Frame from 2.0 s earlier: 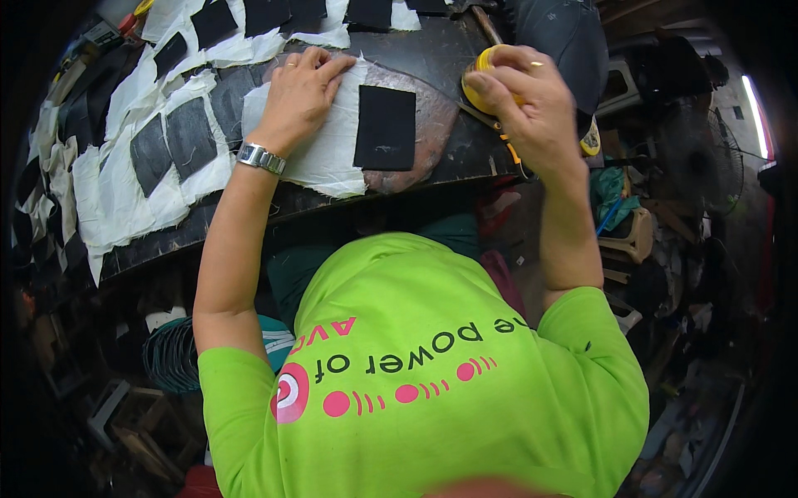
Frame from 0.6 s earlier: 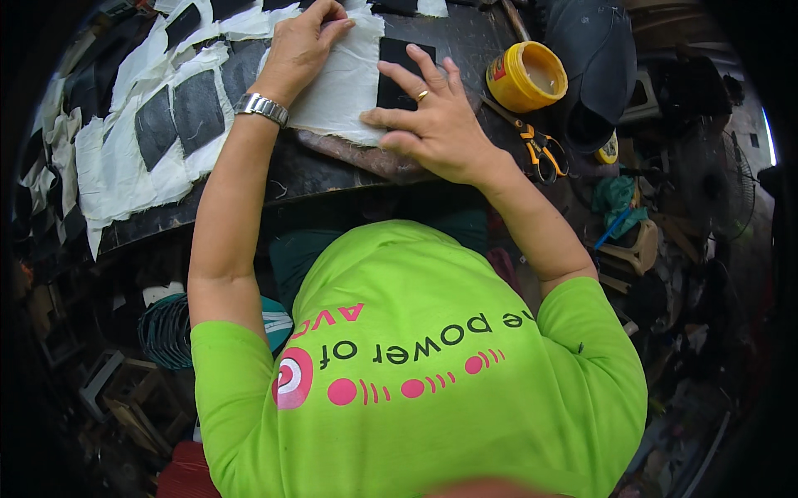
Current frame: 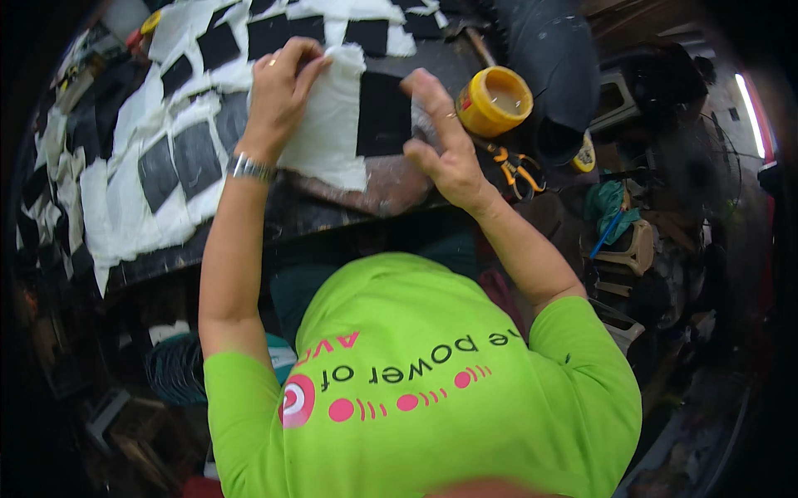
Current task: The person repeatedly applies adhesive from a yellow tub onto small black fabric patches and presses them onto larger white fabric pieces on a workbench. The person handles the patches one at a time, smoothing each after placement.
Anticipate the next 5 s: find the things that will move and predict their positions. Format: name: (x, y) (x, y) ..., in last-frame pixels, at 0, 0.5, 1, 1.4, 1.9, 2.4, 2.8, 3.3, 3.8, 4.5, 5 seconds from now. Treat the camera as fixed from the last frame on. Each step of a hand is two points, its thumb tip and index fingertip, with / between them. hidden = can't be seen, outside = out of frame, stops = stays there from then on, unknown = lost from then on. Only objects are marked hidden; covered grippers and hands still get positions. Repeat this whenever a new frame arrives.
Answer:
white fabric piece with black patch: (347, 116) (307, 10) (329, 13) (311, 13) stops
white fabric piece with black patch: (137, 184) (137, 184) (137, 184) (137, 184) (118, 203) (78, 168) (93, 186) (92, 169) (93, 165) (88, 140) (223, 140)
left hand: (327, 60)/(319, 54) (257, 60)/(219, 34) (289, 211)/(279, 193) (201, 217)/(192, 211) (217, 214)/(182, 199) (151, 182)/(133, 187) (88, 216)/(93, 217) (106, 200)/(103, 182) (113, 164)/(111, 169) (114, 146)/(114, 150) (107, 178)/(87, 199)
right hand: (396, 159)/(411, 93) outside outside (203, 172)/(143, 154) (150, 167)/(107, 178) unknown

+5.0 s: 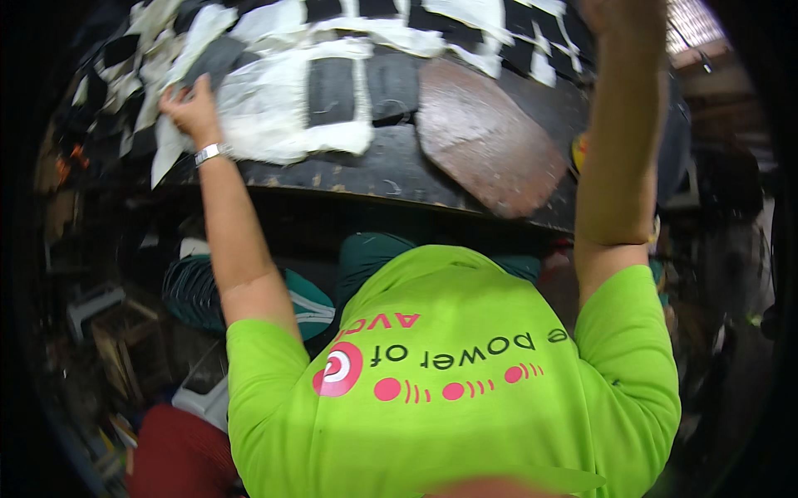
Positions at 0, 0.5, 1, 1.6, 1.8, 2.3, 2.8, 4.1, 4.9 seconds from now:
white fabric piece with black patch: (376, 84) (461, 150) (457, 145) (458, 149) (457, 151) (459, 153) (473, 140) (447, 53) outside
left hand: (205, 74)/(173, 86) (201, 74)/(185, 79) (228, 65)/(206, 60) (482, 177)/(485, 123) (482, 178)/(484, 122) (467, 121)/(467, 96) (495, 84)/(483, 76) outside (303, 147)/(296, 134)

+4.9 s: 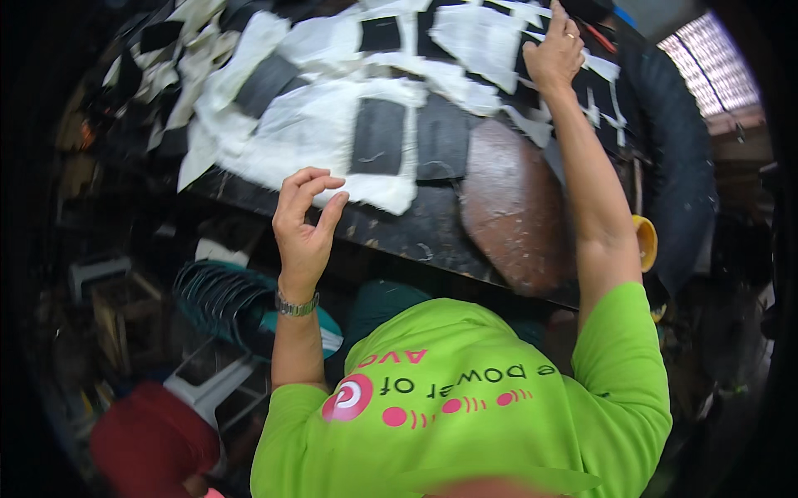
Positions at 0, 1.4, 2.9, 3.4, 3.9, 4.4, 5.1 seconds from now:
white fabric piece with black patch: (254, 78) (233, 43) (482, 221) (483, 217) (490, 221) (495, 224) (492, 230)
white fabric piece with black patch: hidden (233, 95) (284, 116) stops
left hand: (343, 194)/(337, 180) (226, 112)/(225, 106) (507, 193)/(490, 160) (529, 171)/(530, 157) (523, 176)/(545, 140) (522, 185)/(541, 146) (518, 222)/(538, 194)
right hand: (539, 42)/(562, 4) (291, 33)/outside (616, 227)/(629, 223) (626, 276)/(633, 266) (530, 178)/(567, 124) (541, 172)/(561, 121) (545, 178)/(558, 140)

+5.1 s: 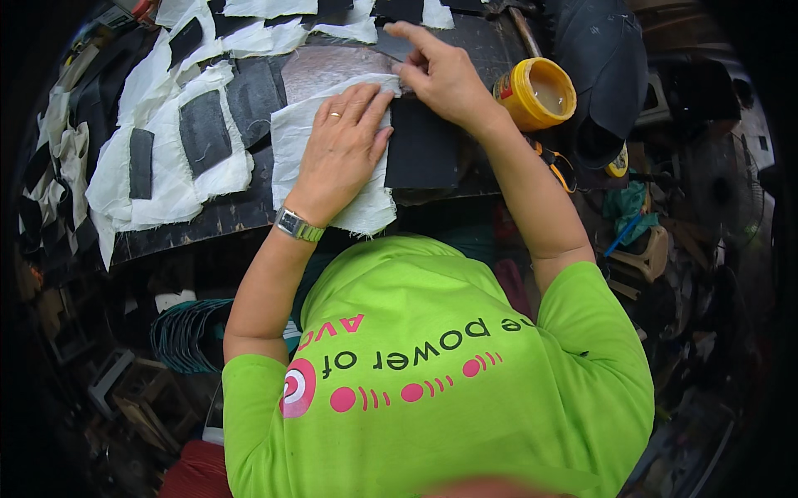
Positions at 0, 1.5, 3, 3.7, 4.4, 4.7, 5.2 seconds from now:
white fabric piece with black patch: (362, 152) (364, 144) (362, 98) (358, 79) (363, 78) (357, 71) outside
left hand: (384, 130)/(389, 90) (381, 123)/(366, 57) (356, 33)/(344, 32) (348, 9)/(340, 12) (359, 9)/(348, 6) (343, 14)/(329, 4) (156, 56)/(130, 43)
right hand: (397, 70)/(390, 27) (394, 92)/(381, 67) (415, 149)/(385, 127) (392, 192)/(370, 163) (393, 204)/(376, 156) (411, 91)/(448, 20) outside

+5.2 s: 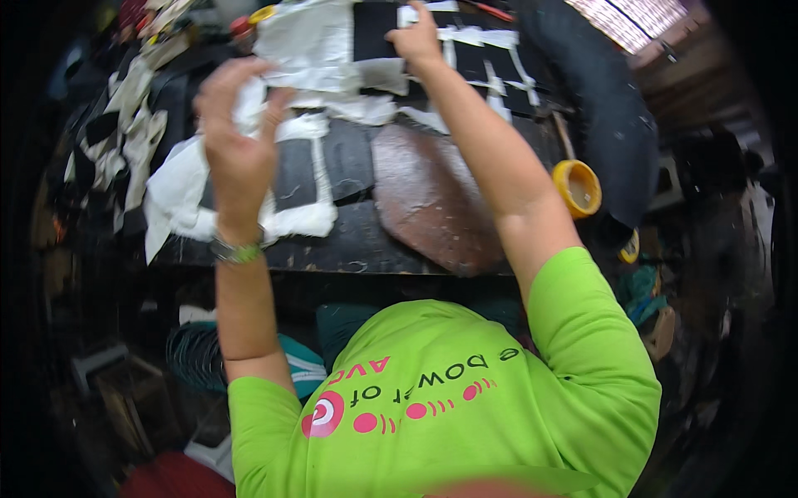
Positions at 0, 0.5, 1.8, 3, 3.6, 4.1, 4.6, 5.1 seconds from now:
white fabric piece with black patch: (330, 44) (335, 68) stops
white fabric piece with black patch: (190, 184) (199, 183) (424, 205) (423, 205) (420, 203) (423, 208) (429, 206) (437, 177)
left hand: (287, 91)/(268, 65) (263, 218)/(254, 208) (447, 214)/(448, 163) (431, 193)/(435, 154) unknown
right hand: (383, 25)/outside (241, 151)/(194, 162) (536, 211)/(549, 175) (452, 147)/(453, 108) (460, 157)/(445, 138) (458, 164)/(437, 152) (547, 165)/(483, 154) (458, 227)/(450, 198)

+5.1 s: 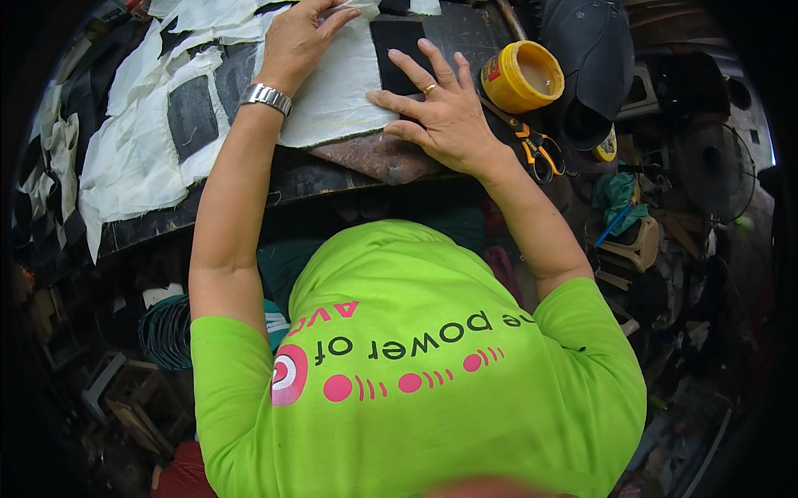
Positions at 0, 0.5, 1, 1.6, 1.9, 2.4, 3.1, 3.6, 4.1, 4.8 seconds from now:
white fabric piece with black patch: (349, 75) (347, 64) outside (166, 32) (166, 32) hidden hidden hidden hidden hidden
white fabric piece with black patch: (188, 121) (188, 121) (188, 121) (188, 121) (187, 126) (123, 96) (368, 131) stops
left hand: (351, 13)/(339, 11) (352, 1)/outside unknown
right hand: (386, 128)/(372, 97) (425, 149)/(401, 94) outside (199, 102)/(144, 67) (222, 123)/(154, 128) (150, 56)/(122, 25) (425, 106)/(463, 44) (503, 58)/(524, 62) (459, 109)/(428, 93) (409, 88)/(384, 82)

